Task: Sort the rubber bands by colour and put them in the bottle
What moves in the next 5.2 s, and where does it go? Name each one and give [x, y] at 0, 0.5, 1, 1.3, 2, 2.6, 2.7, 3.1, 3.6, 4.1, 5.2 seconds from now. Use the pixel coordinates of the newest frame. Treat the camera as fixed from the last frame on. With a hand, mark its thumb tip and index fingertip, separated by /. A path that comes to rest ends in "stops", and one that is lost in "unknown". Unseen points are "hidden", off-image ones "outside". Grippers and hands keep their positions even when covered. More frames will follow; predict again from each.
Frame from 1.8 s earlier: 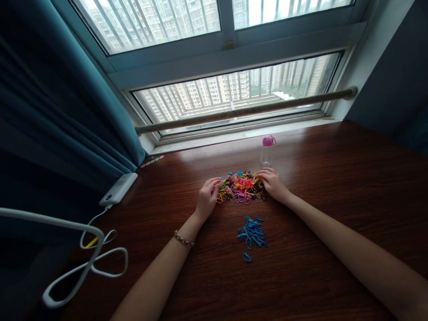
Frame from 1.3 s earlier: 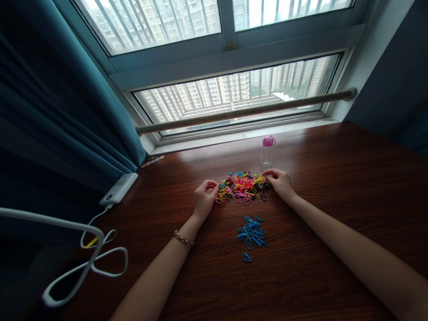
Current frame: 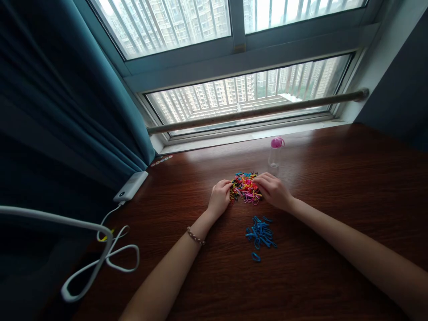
left hand: [230, 189]/[235, 185] [227, 187]/[226, 187] [230, 187]/[232, 184] [233, 189]/[235, 188] [224, 185]/[223, 183] [224, 183]/[225, 183] [225, 184]/[225, 184] [247, 208]/[252, 205] [253, 213]/[259, 206] [229, 185]/[230, 179] [235, 178]/[240, 176]
right hand: [257, 186]/[251, 185] [253, 179]/[244, 173] [255, 175]/[248, 170] [258, 171]/[255, 167] [259, 173]/[255, 173] [256, 196]/[254, 197] [259, 193]/[256, 193] [259, 174]/[253, 174] [253, 173]/[247, 172] [265, 200]/[256, 199] [263, 162]/[255, 169]

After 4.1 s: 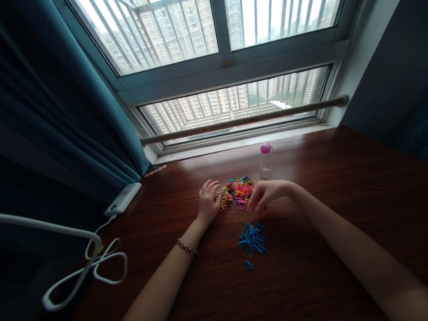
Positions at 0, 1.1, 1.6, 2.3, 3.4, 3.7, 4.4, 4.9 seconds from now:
blue rubber band: hidden hidden hidden hidden hidden hidden [228, 185] [249, 207]
blue rubber band: hidden hidden [221, 182] [239, 201] [239, 225] stops
left hand: [221, 193]/[222, 187] [228, 186]/[233, 183] [219, 184]/[219, 183] [234, 198]/[239, 195] [223, 184]/[227, 182] [222, 185]/[223, 184] [220, 187]/[228, 183] [248, 208]/[249, 207]
right hand: [255, 206]/[247, 206] [253, 169]/[246, 176] [250, 181]/[253, 179] [253, 178]/[253, 181] [243, 178]/[239, 181] [246, 185]/[246, 184] stops

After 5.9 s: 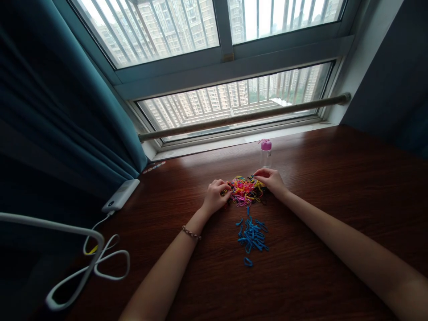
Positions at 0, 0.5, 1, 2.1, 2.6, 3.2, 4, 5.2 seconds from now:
left hand: [231, 192]/[231, 192] [232, 193]/[231, 193] [225, 190]/[225, 190] [224, 184]/[222, 181] [222, 183]/[226, 181] [221, 183]/[223, 182] [236, 191]/[236, 195] [234, 191]/[232, 194]
right hand: [254, 177]/[254, 176] [254, 180]/[252, 179] [252, 206]/[248, 206] [248, 204]/[249, 204] [251, 195]/[251, 190] [255, 186]/[251, 182] [256, 184]/[252, 182] [255, 216]/[248, 214]

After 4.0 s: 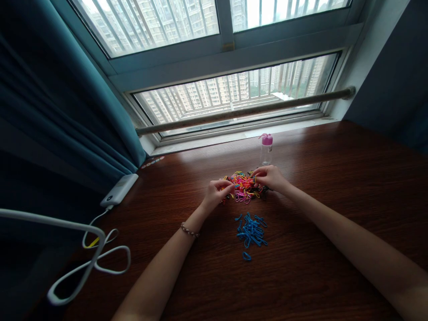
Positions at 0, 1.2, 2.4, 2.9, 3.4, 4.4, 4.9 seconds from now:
left hand: [235, 186]/[235, 190] [233, 187]/[231, 190] [229, 187]/[229, 185] [223, 180]/[222, 179] [223, 180]/[224, 177] [228, 180]/[228, 180] [232, 185]/[232, 183]
right hand: [255, 180]/[251, 178] [254, 212]/[247, 210] [267, 187]/[266, 188] [264, 189]/[262, 189] [263, 180]/[261, 178] [261, 179]/[266, 177] [261, 180]/[263, 179]

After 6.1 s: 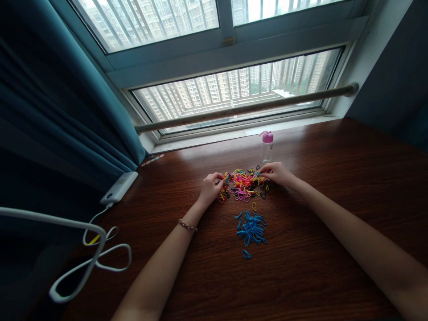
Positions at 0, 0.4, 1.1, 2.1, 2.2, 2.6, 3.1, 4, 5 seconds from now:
right hand: [260, 175]/[259, 175] [262, 176]/[259, 175] [263, 179]/[260, 178] [263, 176]/[260, 176] [262, 176]/[260, 176] [258, 174]/[259, 171] [259, 173]/[256, 170] [249, 174]/[242, 173] [247, 169]/[246, 167]

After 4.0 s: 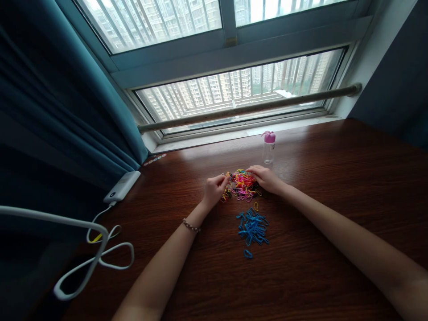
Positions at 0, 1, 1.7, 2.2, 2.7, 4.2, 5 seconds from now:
left hand: [229, 179]/[228, 186] [220, 180]/[220, 180] [222, 181]/[221, 182] [219, 177]/[218, 176] [220, 175]/[221, 175] [227, 180]/[229, 173] [224, 180]/[227, 181]
right hand: [251, 174]/[244, 173] [248, 169]/[248, 167] [240, 180]/[236, 180] [234, 186]/[228, 182] [245, 168]/[250, 176] [249, 174]/[244, 173] [251, 176]/[249, 174]

